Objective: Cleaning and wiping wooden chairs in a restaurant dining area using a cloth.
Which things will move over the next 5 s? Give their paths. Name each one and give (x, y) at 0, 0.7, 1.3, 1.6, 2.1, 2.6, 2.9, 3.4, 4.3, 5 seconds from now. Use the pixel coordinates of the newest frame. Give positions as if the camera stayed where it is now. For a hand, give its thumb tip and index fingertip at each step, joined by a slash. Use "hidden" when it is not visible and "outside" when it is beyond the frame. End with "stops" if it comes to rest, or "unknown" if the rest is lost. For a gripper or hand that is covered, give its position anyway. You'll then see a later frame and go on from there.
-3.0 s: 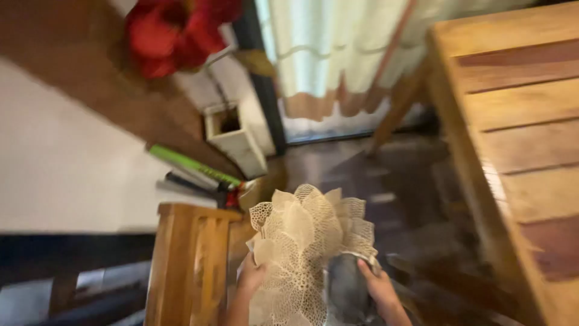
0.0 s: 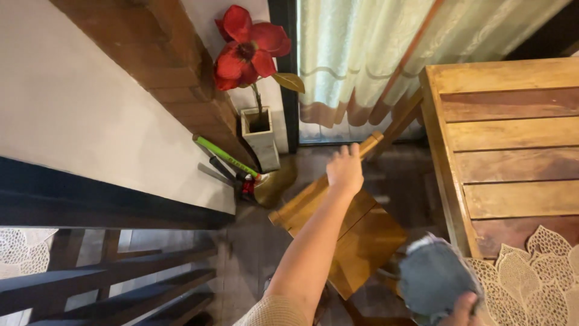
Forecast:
wooden chair with slatted back: (344, 226) (330, 212) (334, 181) (327, 185) (323, 183) (331, 176) (345, 187) (370, 175) (394, 168) (376, 170)
round grey and pink cleaning cloth: (436, 279) (317, 170) (377, 116) (382, 115) (372, 134) (317, 173) (307, 177) (382, 134) (331, 169) (307, 178)
left hand: (355, 172)/(354, 148) (288, 163)/(296, 161) (316, 174)/(312, 170) (315, 193)/(315, 166) (320, 175)/(323, 156) (331, 129)/(333, 126) (345, 145)/(345, 141) (364, 144)/(367, 142) (374, 137)/(373, 129) (361, 135)/(362, 126)
right hand: (462, 290)/(459, 283) (317, 189)/(336, 175) (352, 119)/(359, 119) (360, 126)/(381, 101) (354, 140)/(386, 125) (283, 172)/(309, 158) (281, 186)/(297, 167) (372, 140)/(394, 139) (329, 169)/(338, 167) (302, 177)/(315, 178)

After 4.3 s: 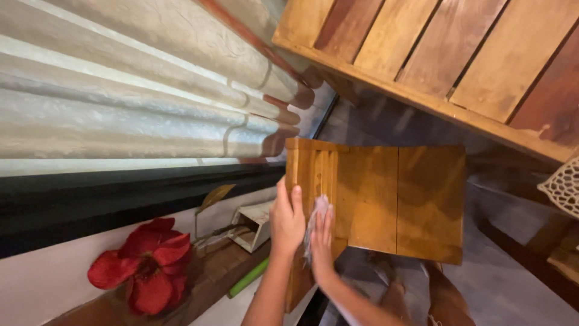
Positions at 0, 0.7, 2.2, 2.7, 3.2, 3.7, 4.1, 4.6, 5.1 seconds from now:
wooden chair with slatted back: (353, 199) (343, 213) (345, 184) (346, 182) (345, 174) (329, 167) (331, 168) (334, 169) (336, 174)
round grey and pink cleaning cloth: (316, 226) (311, 257) (334, 140) (360, 159) (351, 212) (344, 167) (355, 220) (368, 158) (378, 215)
left hand: (297, 188)/(290, 175) (290, 191)/(279, 180) (288, 181)/(279, 171) (287, 177)/(277, 168) (287, 177)/(279, 167) (276, 175)/(268, 165) (274, 175)/(266, 166) (271, 173)/(263, 165) (270, 172)/(265, 165)
right hand: (314, 232)/(319, 212) (307, 264)/(317, 245) (332, 142)/(334, 130) (354, 170)/(357, 160) (338, 225)/(330, 204) (329, 178)/(327, 158) (345, 233)/(332, 212) (350, 171)/(351, 146) (367, 234)/(354, 208)

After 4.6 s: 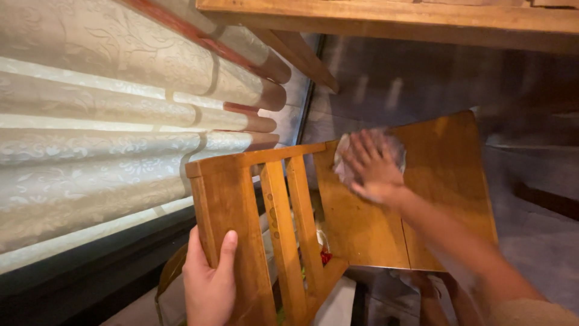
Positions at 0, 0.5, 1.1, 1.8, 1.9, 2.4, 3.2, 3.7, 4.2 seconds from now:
wooden chair with slatted back: (326, 210) (328, 215) (338, 217) (340, 213) (337, 212) (340, 212) (343, 213) (334, 215) (322, 203)
round grey and pink cleaning cloth: (369, 163) (401, 237) (423, 200) (455, 119) (459, 118) (487, 246) (367, 263) (432, 205) (442, 122)
left hand: (231, 233)/(220, 220) (230, 231)/(222, 218) (231, 230)/(222, 217) (228, 227)/(220, 215) (227, 226)/(219, 214) (232, 221)/(223, 208) (233, 218)/(223, 207) (230, 222)/(220, 212) (233, 221)/(218, 206)
right hand: (349, 186)/(343, 152) (393, 267)/(367, 234) (395, 218)/(392, 183) (434, 133)/(459, 92) (444, 126)/(473, 92) (489, 239)/(505, 235) (376, 255)/(367, 254) (403, 218)/(414, 181) (409, 123)/(437, 103)

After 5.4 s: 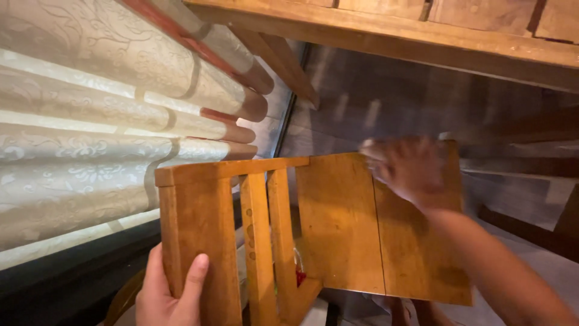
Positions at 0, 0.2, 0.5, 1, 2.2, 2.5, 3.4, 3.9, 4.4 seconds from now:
wooden chair with slatted back: (303, 226) (301, 230) (302, 230) (303, 234) (305, 240) (310, 244) (314, 251) (309, 246) (304, 239)
round grey and pink cleaning cloth: (403, 161) (439, 163) (354, 174) (361, 266) (426, 178) (431, 183) (432, 246) (419, 281) (424, 174)
left hand: (202, 258)/(181, 234) (199, 255)/(179, 232) (199, 255)/(183, 233) (197, 255)/(185, 233) (202, 256)/(190, 235) (208, 255)/(196, 236) (217, 258)/(204, 238) (213, 260)/(198, 238) (215, 260)/(199, 237)
right hand: (376, 166)/(388, 142) (405, 170)/(426, 140) (331, 181)/(345, 148) (347, 285)/(336, 252) (400, 191)/(417, 155) (405, 193)/(426, 161) (447, 228)/(441, 210) (395, 295)/(385, 263) (399, 181)/(397, 152)

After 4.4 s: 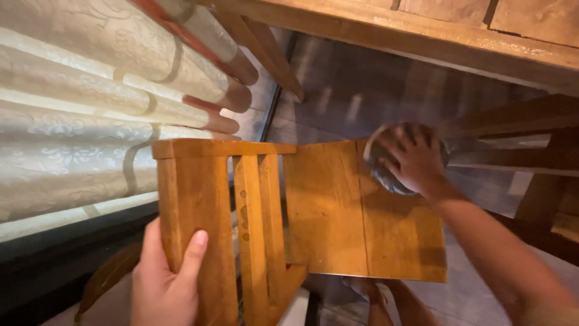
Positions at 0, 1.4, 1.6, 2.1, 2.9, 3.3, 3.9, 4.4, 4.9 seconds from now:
round grey and pink cleaning cloth: (404, 158) (373, 261) (336, 261) (417, 184) (334, 229) (335, 160) (318, 222) (216, 149) (290, 141)
left hand: (200, 233)/(183, 212) (208, 227)/(194, 206) (204, 231)/(192, 211) (206, 234)/(189, 212) (205, 231)/(186, 209) (206, 229)/(188, 205) (201, 229)/(185, 208) (185, 232)/(185, 209) (187, 234)/(182, 211)
right hand: (381, 166)/(379, 138) (353, 257)/(364, 230) (325, 271)/(316, 241) (402, 198)/(389, 158) (324, 238)/(309, 209) (323, 169)/(312, 142) (323, 214)/(320, 209) (228, 138)/(225, 129) (297, 143)/(293, 137)

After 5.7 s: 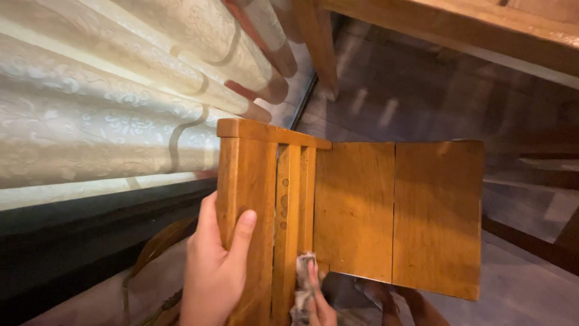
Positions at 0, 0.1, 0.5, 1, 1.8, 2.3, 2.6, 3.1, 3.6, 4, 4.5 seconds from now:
wooden chair with slatted back: (318, 213) (319, 211) (323, 231) (331, 246) (397, 308) outside outside outside outside outside outside
round grey and pink cleaning cloth: (304, 288) (302, 272) (293, 181) (274, 150) outside outside outside outside outside outside hidden
left hand: (248, 212)/(235, 188) (250, 209)/(238, 186) (236, 219)/(239, 194) (214, 245)/(238, 190) (350, 277)/(308, 241) outside outside outside outside outside unknown

